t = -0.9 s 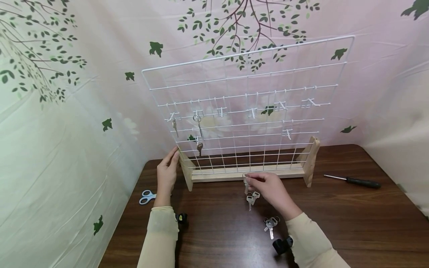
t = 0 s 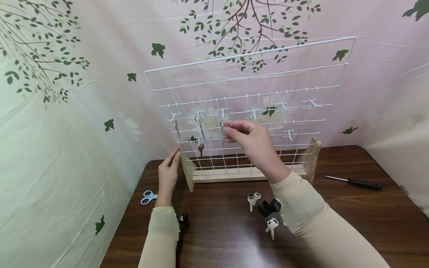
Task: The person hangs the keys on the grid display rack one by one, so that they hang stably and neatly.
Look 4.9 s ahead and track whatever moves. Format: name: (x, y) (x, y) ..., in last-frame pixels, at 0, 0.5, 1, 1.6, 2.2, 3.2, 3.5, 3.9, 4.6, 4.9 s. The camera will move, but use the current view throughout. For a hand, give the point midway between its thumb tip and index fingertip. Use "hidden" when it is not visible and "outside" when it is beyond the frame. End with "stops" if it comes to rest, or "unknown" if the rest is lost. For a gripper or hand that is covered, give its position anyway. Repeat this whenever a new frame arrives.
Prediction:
silver key with ring: (223, 135) (222, 131) (223, 128) (225, 125) stops
silver key with ring: (272, 229) (272, 229) (272, 229) (272, 229) (272, 229) (271, 221) (269, 209) (267, 206) stops
right hand: (227, 128) (225, 123) (227, 122) (245, 135) (274, 179) (275, 225) (274, 216) (274, 214) (272, 211) (271, 210)

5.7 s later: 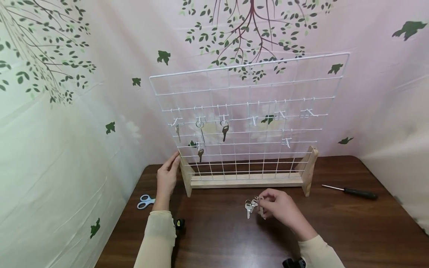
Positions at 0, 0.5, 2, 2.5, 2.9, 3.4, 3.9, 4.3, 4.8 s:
silver key with ring: (260, 206) (254, 195) (256, 144) (257, 139) (255, 137) (255, 132) (253, 129) stops
right hand: (261, 205) (254, 192) (257, 140) (258, 134) (257, 132) (258, 129) (268, 134) (278, 147) (275, 183)

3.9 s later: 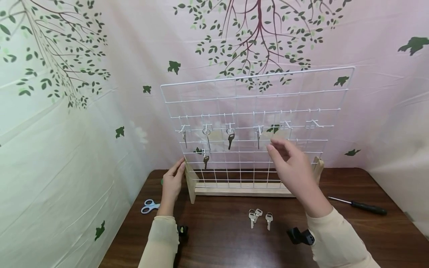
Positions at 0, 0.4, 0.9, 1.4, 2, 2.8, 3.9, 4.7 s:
silver key with ring: (269, 220) (269, 220) (269, 220) (268, 219) (268, 218) (269, 222) (268, 222) (272, 178)
right hand: (274, 142) (283, 156) (280, 192) (275, 218) (273, 228) (274, 224) (270, 219) (278, 173)

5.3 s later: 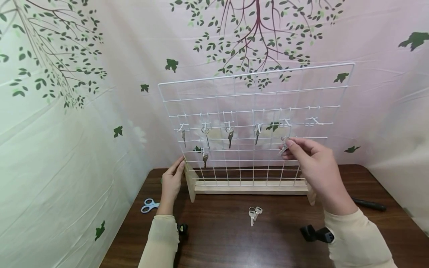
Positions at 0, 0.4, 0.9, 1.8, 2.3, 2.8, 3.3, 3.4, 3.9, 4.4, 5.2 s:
silver key with ring: (284, 147) (288, 138) (290, 137) (286, 136) (286, 132) stops
right hand: (290, 142) (295, 133) (297, 131) (293, 130) (303, 139) (265, 190) (259, 214) (260, 214) (257, 220) stops

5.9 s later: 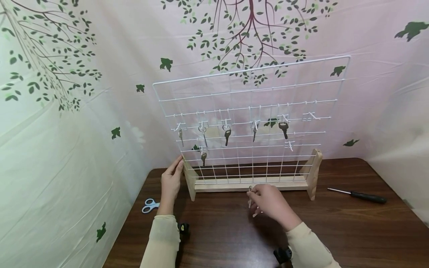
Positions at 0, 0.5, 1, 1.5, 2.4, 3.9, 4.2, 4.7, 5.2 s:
silver key with ring: (250, 198) (265, 172) (284, 160) (285, 161) (291, 152) stops
right hand: (252, 200) (268, 167) (286, 155) (291, 154) (294, 153) (266, 217) stops

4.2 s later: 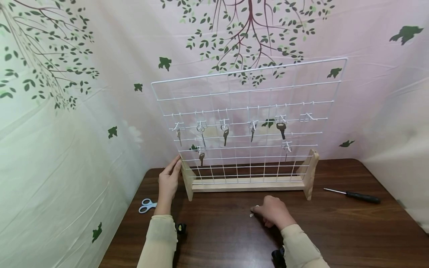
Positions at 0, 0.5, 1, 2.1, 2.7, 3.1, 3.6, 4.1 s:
silver key with ring: (255, 211) (255, 210) (256, 210) (253, 212) (250, 198) (264, 182) (292, 160) (309, 142)
right hand: (261, 216) (262, 214) (263, 214) (255, 210) (249, 197) (265, 178) (293, 154) (314, 133)

